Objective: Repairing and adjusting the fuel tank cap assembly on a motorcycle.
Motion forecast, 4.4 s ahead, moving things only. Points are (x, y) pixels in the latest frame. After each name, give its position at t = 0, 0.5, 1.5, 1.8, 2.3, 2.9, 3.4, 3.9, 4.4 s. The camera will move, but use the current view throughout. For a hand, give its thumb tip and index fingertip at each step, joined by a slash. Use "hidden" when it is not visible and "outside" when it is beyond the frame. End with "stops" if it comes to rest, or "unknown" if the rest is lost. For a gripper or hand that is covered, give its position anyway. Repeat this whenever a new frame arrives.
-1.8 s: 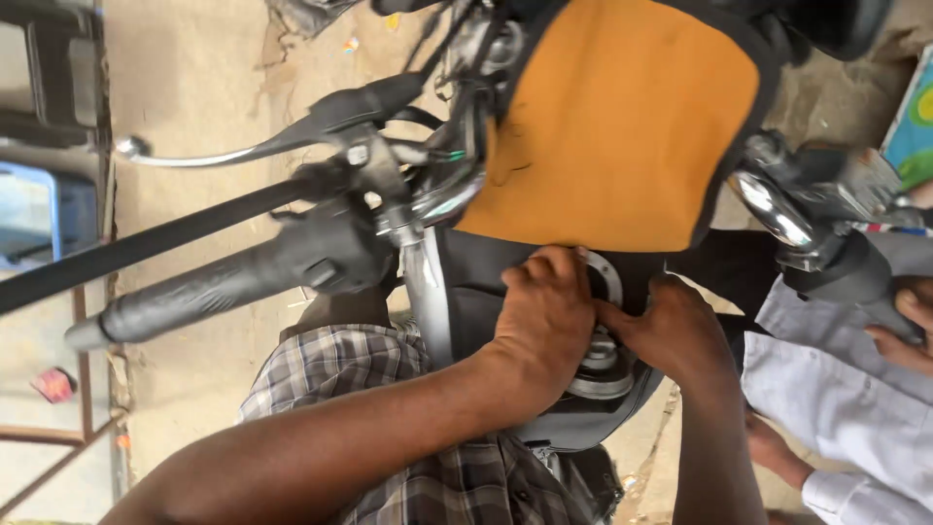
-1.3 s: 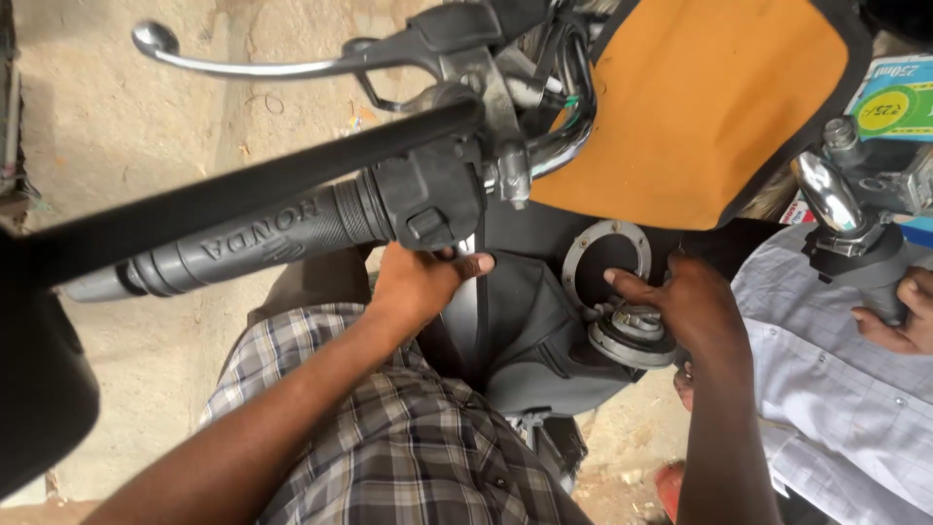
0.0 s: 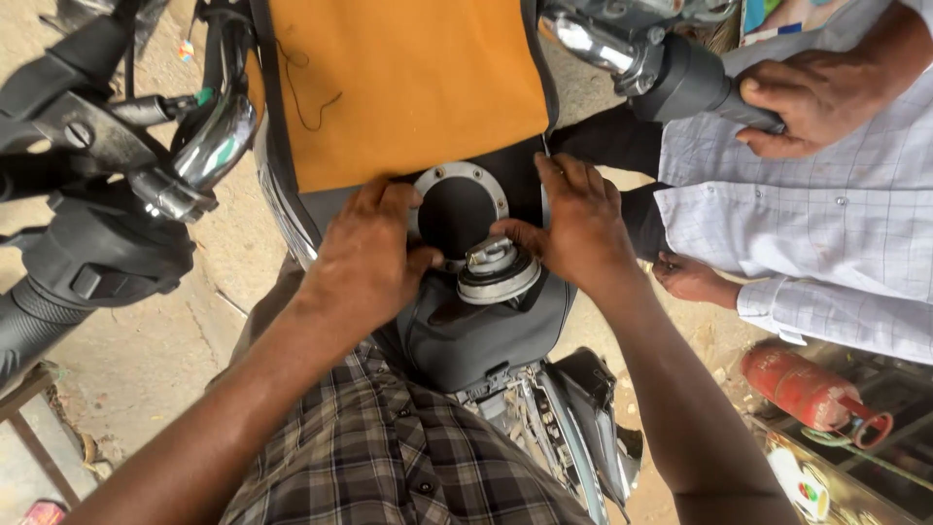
silver fuel cap with hinged ring: (477, 239) (480, 240) (471, 240) (465, 242) (472, 243) (466, 214) (466, 214) (461, 215) (463, 228)
black tank cover with orange flap: (437, 190) (445, 189) (438, 183) (439, 178) (435, 177) (416, 163) (414, 165) (427, 155) (427, 155)
left hand: (433, 254)/(416, 202) (449, 276)/(421, 176) (449, 267)/(411, 175) (443, 267)/(408, 178) (422, 255)/(388, 188) (331, 244)/(331, 268) (326, 242)/(310, 269) (414, 242)/(393, 144) (386, 235)/(396, 170)
right hand: (496, 231)/(537, 157) (510, 249)/(490, 165) (560, 174)/(555, 168) (552, 173)/(556, 172) (552, 171)/(553, 168) (541, 143)/(534, 138) (549, 150)/(551, 146) (490, 229)/(461, 138) (487, 220)/(472, 141)

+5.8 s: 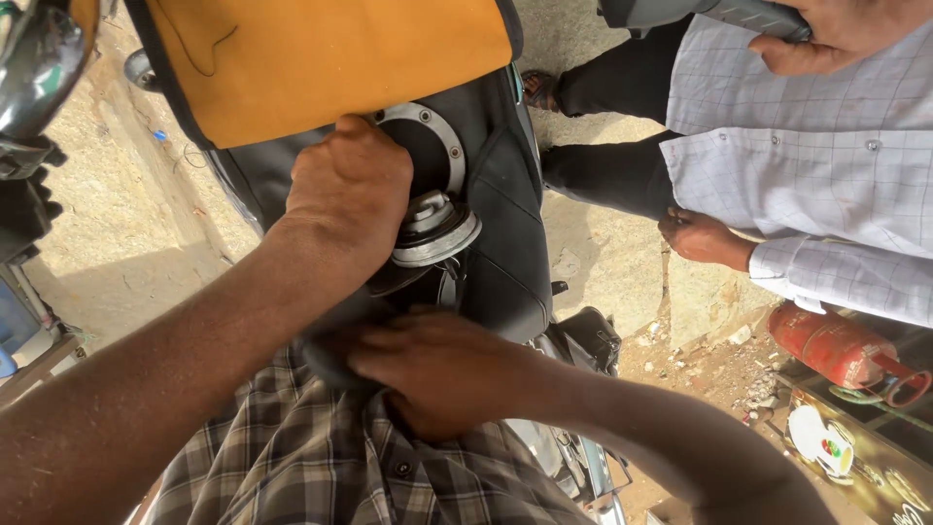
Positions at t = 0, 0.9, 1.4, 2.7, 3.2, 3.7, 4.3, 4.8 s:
silver fuel cap with hinged ring: (427, 190) (425, 184) (431, 184) hidden (402, 111) (406, 137) (390, 157) (396, 155)
black tank cover with orange flap: (386, 146) (384, 115) stops
small metal bolt: hidden hidden hidden (632, 302) (613, 244) (585, 158) (349, 53) (330, 67)
left hand: (358, 213)/(352, 166) (368, 193)/(355, 123) (344, 185)/(369, 98) unknown
right hand: (400, 402)/(367, 338) (449, 176)/(417, 77) (458, 162)/(424, 83) (669, 374)/(668, 370) (628, 286)/(624, 264) (586, 177)/(572, 147) (359, 77)/(347, 62) (344, 87)/(329, 62)

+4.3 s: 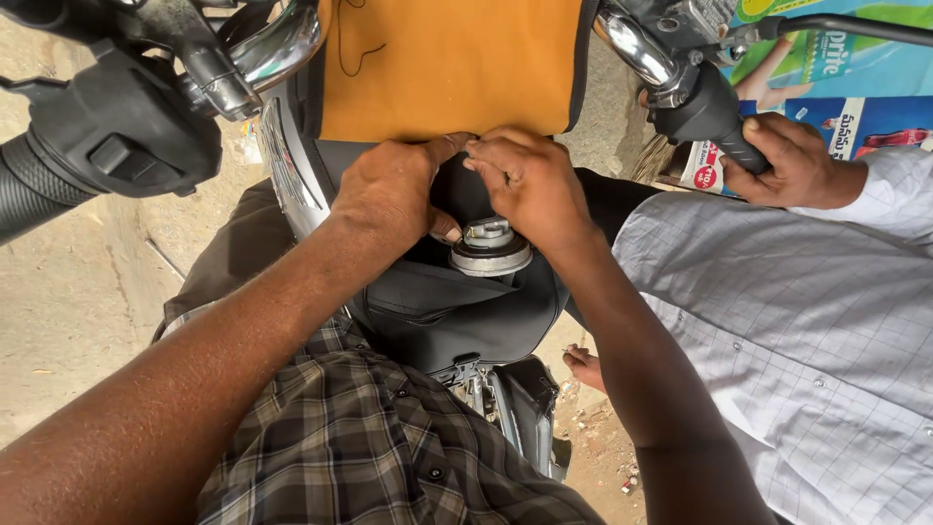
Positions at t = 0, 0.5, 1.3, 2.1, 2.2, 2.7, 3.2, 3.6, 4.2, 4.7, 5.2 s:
silver fuel cap with hinged ring: (481, 226) (480, 224) (463, 214) (488, 211) (494, 206) (498, 214) (495, 207) (514, 227) (523, 219) (519, 225) (513, 206)
metal Allen key: hidden hidden hidden (608, 336) (611, 333) (529, 166) (477, 140) (474, 150) (478, 124) (492, 145) (480, 133)
left hand: (450, 243)/(456, 145) (450, 226)/(438, 140) (423, 223)/(417, 168) (461, 240)/(437, 153) (467, 240)/(447, 147) (467, 238)/(440, 172) (466, 231)/(441, 178) (466, 215)/(462, 202) (472, 222)/(463, 199) (470, 215)/(472, 195) (475, 230)/(464, 196)
right hand: (472, 161)/(468, 149) (459, 165)/(457, 146) (689, 303)/(692, 292) (630, 336)/(625, 327) (629, 339)/(622, 333) (563, 175)/(572, 170) (516, 149)/(519, 142) (539, 168)/(534, 153) (479, 152)/(504, 112) (505, 147)/(527, 94) (500, 111)/(529, 121)

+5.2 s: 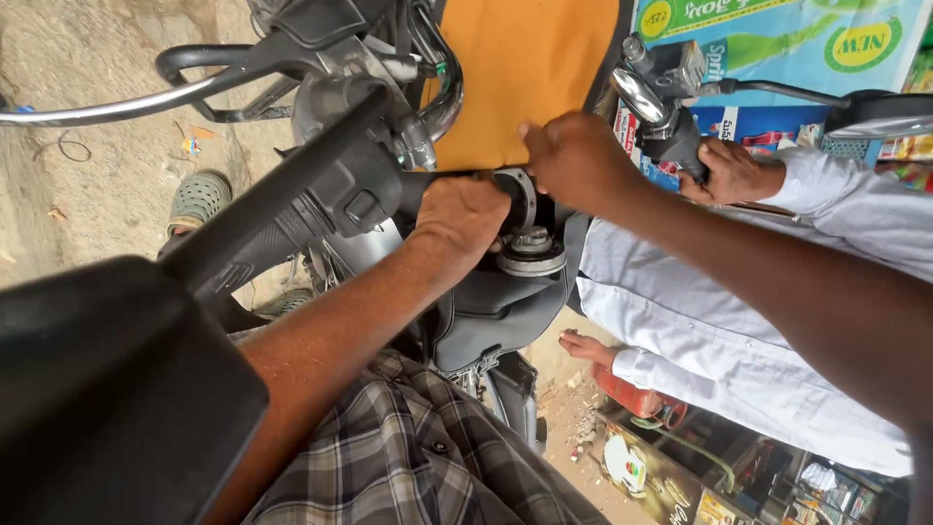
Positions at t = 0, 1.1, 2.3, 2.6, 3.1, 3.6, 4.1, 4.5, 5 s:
silver fuel cap with hinged ring: (525, 227) (516, 236) (524, 257) (519, 253) (531, 245) (536, 257) (537, 248) (528, 254) (526, 233)
metal Allen key: (510, 172) (507, 178) (519, 192) (502, 189) (503, 179) (503, 185) (506, 184) (511, 184) (541, 183)
left hand: (492, 248)/(482, 219) (482, 255)/(466, 218) (485, 260)/(476, 227) (482, 254)/(477, 228) (489, 245)/(488, 227) (489, 240)/(490, 231) (485, 263)/(514, 218) (483, 255)/(527, 221) (506, 249)/(494, 170)
right hand: (529, 156)/(547, 163) (542, 194)/(549, 173) (510, 178)/(531, 205) (542, 206)/(547, 187) (544, 191)/(550, 177) (510, 179)/(509, 195) (518, 168)/(510, 185) (524, 165)/(526, 181) (551, 243)/(535, 174)

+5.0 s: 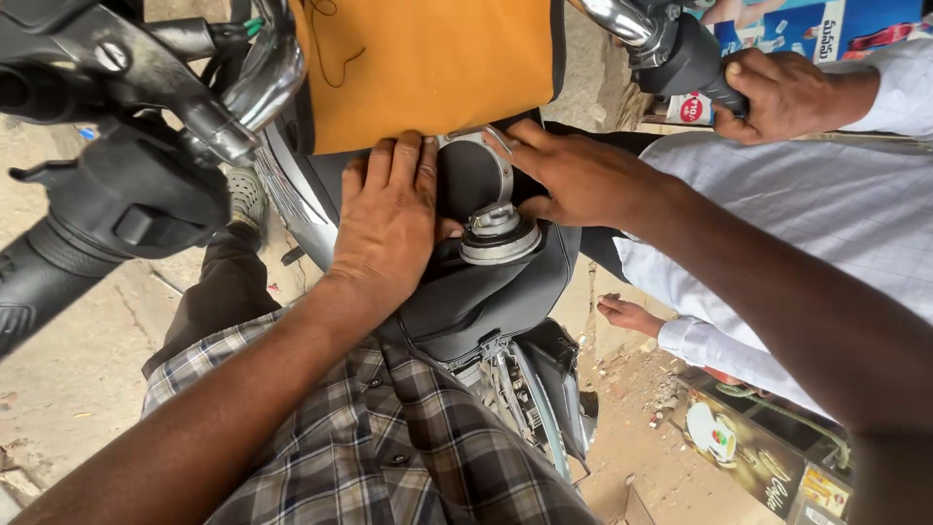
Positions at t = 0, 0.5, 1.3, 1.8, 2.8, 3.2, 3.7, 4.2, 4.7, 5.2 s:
silver fuel cap with hinged ring: (485, 204) (474, 213) (484, 201) (479, 209) (478, 193) (483, 199) (483, 198) (495, 224) stops
metal Allen key: (497, 139) (482, 149) (480, 117) (473, 122) (456, 134) (464, 100) (454, 138) (474, 159) stops
left hand: (461, 227)/(425, 134) (447, 237)/(420, 147) (431, 213)/(417, 175) (421, 215)/(422, 170) (413, 214)/(417, 188) (419, 217)/(419, 189) (440, 228)/(423, 191) (438, 219)/(434, 174) (431, 222)/(434, 184) (426, 234)/(434, 199)
right hand: (523, 211)/(486, 129) (497, 214)/(476, 149) (516, 203)/(490, 140) (487, 143)/(483, 130) (482, 115)/(487, 122) (458, 109)/(479, 142) (454, 117)/(478, 143) (491, 131)/(496, 146) (491, 170)/(522, 184) (507, 200)/(552, 201)

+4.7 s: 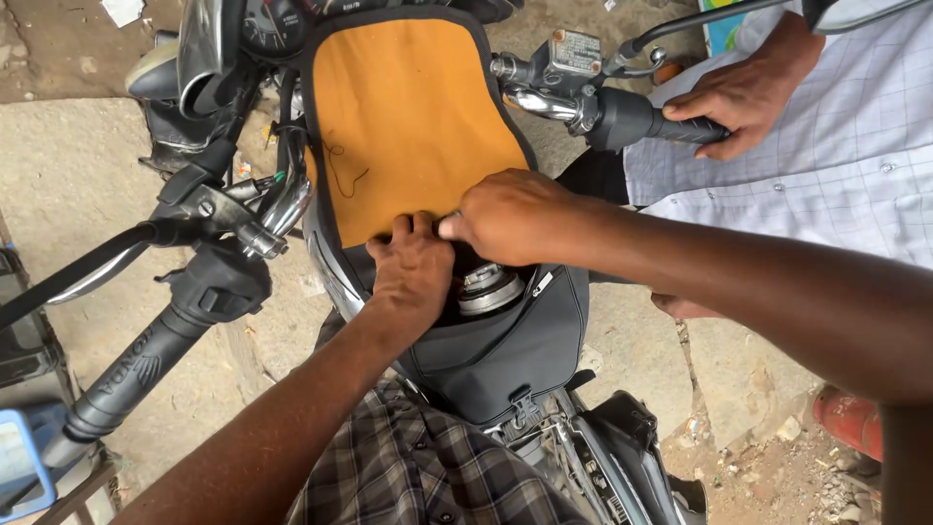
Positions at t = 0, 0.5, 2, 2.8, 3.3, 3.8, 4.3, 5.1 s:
silver fuel cap with hinged ring: (485, 280) (484, 275) (476, 273) (477, 272) (474, 259) (491, 267) (496, 272) (507, 254)
metal Allen key: (449, 220) (450, 220) (448, 224) (459, 223) (484, 209) (507, 195) (511, 191) (533, 179)
left hand: (430, 276)/(431, 246) (426, 286)/(431, 258) (445, 297)/(423, 253) (438, 292)/(424, 255) (447, 293)/(425, 247) (436, 236)/(446, 214) (447, 235)/(469, 214) (475, 214)/(483, 195)
right hand: (459, 226)/(490, 234) (480, 249)/(519, 245) (447, 215)/(474, 232) (448, 203)/(471, 223) (484, 211)/(457, 199) (506, 234)/(503, 210) (499, 230)/(502, 210) (514, 218)/(516, 200)

